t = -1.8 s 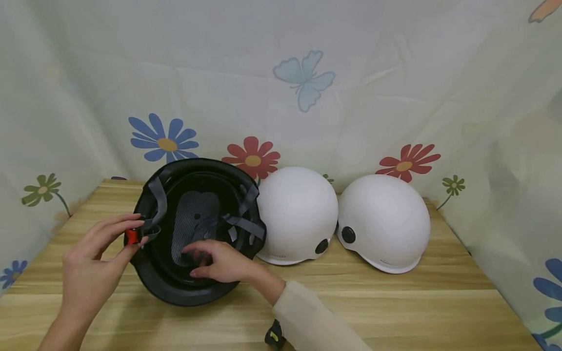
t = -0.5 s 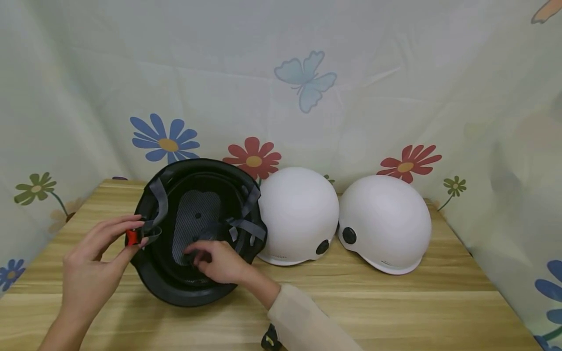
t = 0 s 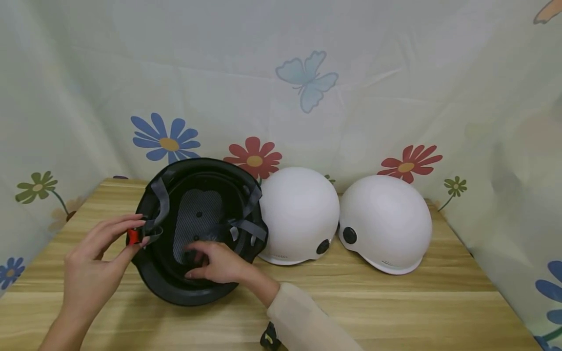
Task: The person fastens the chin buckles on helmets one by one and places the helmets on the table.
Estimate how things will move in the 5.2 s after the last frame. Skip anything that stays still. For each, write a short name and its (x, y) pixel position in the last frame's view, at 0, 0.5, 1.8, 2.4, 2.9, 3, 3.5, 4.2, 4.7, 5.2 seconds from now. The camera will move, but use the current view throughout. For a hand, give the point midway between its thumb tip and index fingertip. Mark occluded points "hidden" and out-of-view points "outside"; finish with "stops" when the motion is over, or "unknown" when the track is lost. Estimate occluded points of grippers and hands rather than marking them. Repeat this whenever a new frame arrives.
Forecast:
black helmet: (199, 230) (200, 230) (195, 222) (193, 218) (192, 216) (193, 216) (192, 221) stops
right hand: (184, 259) (186, 260) (215, 239) (227, 232) (233, 232) (232, 231) (214, 240) (202, 252) (205, 246) (218, 227)

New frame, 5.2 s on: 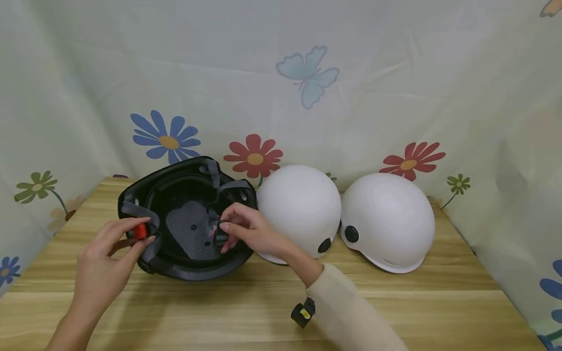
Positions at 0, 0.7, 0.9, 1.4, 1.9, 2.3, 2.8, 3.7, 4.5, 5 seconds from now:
left hand: (148, 230) (152, 227) (157, 227) (175, 232) (183, 230) (190, 234) (191, 234) (187, 233) stops

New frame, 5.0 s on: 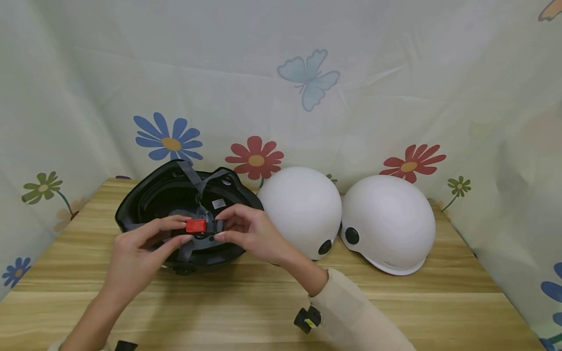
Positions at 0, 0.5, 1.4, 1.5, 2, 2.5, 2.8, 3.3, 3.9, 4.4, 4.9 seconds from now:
black helmet: (187, 216) (187, 216) (188, 220) (188, 220) (189, 219) (187, 220) (189, 220) (181, 216) (180, 216) (180, 215) (173, 212)
left hand: (185, 232) (186, 231) (187, 233) (188, 235) (188, 249) (171, 254) (165, 253) (204, 255) (204, 262) (204, 259) (194, 254)
right hand: (214, 228) (212, 230) (211, 232) (213, 233) (233, 233) (249, 230) (249, 234) (240, 232) (239, 236) (240, 236) (246, 230)

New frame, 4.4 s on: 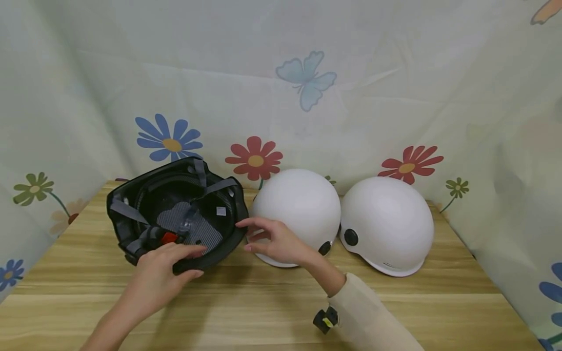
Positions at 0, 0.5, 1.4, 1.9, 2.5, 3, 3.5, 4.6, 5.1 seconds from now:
black helmet: (178, 214) (171, 211) (195, 211) (187, 205) (179, 202) (177, 204) (176, 210) (185, 211) (181, 213)
left hand: (201, 259) (192, 253) (161, 220) (148, 212) (136, 211) (128, 211) (122, 221) (135, 220) (131, 231)

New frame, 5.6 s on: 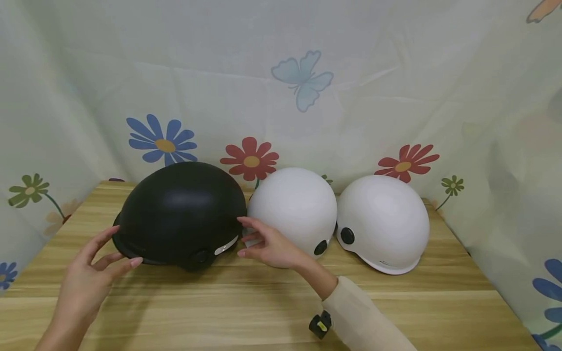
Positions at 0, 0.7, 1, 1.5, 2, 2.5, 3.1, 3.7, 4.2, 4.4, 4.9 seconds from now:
left hand: (131, 238) (127, 242) (126, 243) (125, 250) (127, 254) (128, 256) (128, 254) (129, 245) (141, 234) stops
right hand: (234, 235) (231, 236) (229, 235) (226, 235) (226, 238) (226, 240) (225, 242) (224, 242) (225, 227) (225, 225) (235, 232)

